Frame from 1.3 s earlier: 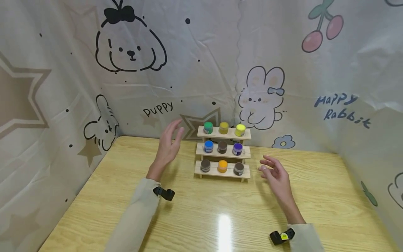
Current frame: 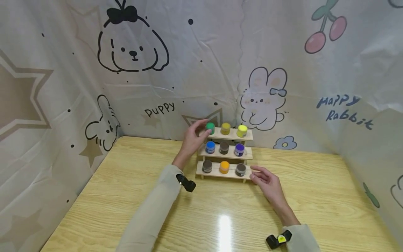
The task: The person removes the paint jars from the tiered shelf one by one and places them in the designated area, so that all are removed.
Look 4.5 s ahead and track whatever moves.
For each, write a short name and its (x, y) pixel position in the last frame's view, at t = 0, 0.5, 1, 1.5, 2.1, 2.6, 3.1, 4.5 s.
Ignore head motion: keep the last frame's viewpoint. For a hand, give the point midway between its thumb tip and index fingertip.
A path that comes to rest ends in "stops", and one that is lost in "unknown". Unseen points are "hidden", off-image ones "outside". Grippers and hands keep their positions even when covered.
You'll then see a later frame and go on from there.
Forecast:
green paint jar: (210, 128) (210, 128) (206, 129) (196, 133) (187, 146) (185, 152) (186, 155) (187, 156)
left hand: (209, 125) (211, 126) (206, 126) (197, 131) (188, 145) (187, 151) (188, 154) (195, 140)

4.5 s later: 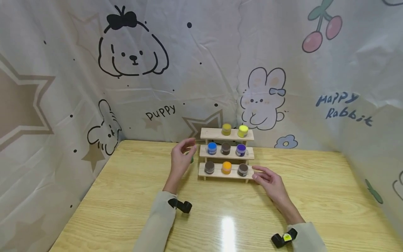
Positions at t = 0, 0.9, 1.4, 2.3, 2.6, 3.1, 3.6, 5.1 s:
ochre paint jar: (226, 130) (226, 130) (227, 129) (225, 128) (221, 129) (210, 129) (198, 138) (176, 155)
left hand: (196, 142) (218, 127) (226, 126) (225, 127) (221, 126) (211, 127) (199, 136) (177, 154)

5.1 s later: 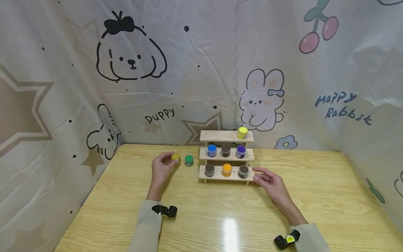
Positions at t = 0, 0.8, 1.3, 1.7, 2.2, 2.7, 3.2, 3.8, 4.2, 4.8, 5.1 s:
left hand: (176, 156) (177, 158) (177, 153) (181, 148) (187, 146) (201, 141) (217, 137) (232, 133) (237, 131) (241, 130) (241, 131)

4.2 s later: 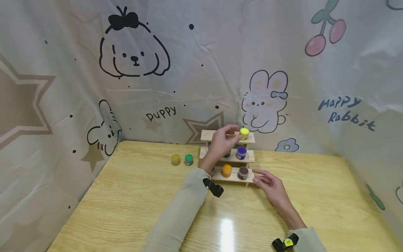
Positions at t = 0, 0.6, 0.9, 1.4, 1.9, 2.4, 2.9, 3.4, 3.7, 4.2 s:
bright yellow paint jar: (244, 134) (244, 133) (243, 134) (237, 136) (224, 138) (212, 141) (197, 143) (178, 143) (169, 147) (163, 154)
left hand: (239, 132) (243, 131) (243, 132) (237, 135) (224, 137) (212, 139) (198, 142) (180, 142) (171, 145) (164, 153)

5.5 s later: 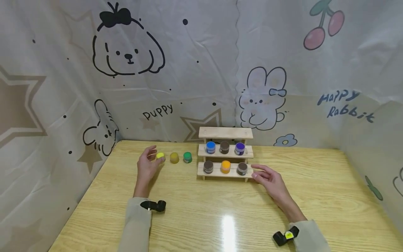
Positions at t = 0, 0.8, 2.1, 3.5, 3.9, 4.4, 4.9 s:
blue paint jar: (210, 147) (210, 147) (211, 148) (190, 158) (187, 164) (186, 168) (186, 169)
left hand: (160, 152) (181, 144) (209, 145) (193, 156) (188, 162) (187, 166) (188, 168)

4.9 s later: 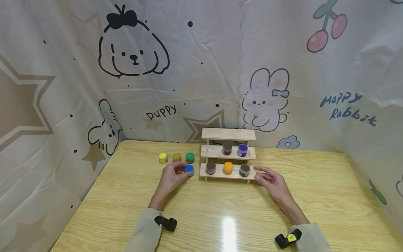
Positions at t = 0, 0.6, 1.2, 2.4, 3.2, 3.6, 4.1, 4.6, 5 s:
dark brown paint jar: (227, 149) (227, 149) (227, 149) (227, 148) (225, 149) (219, 151) (204, 154) (188, 156) (180, 163)
left hand: (191, 168) (190, 168) (194, 161) (225, 148) (226, 148) (220, 149) (205, 152) (190, 154) (182, 161)

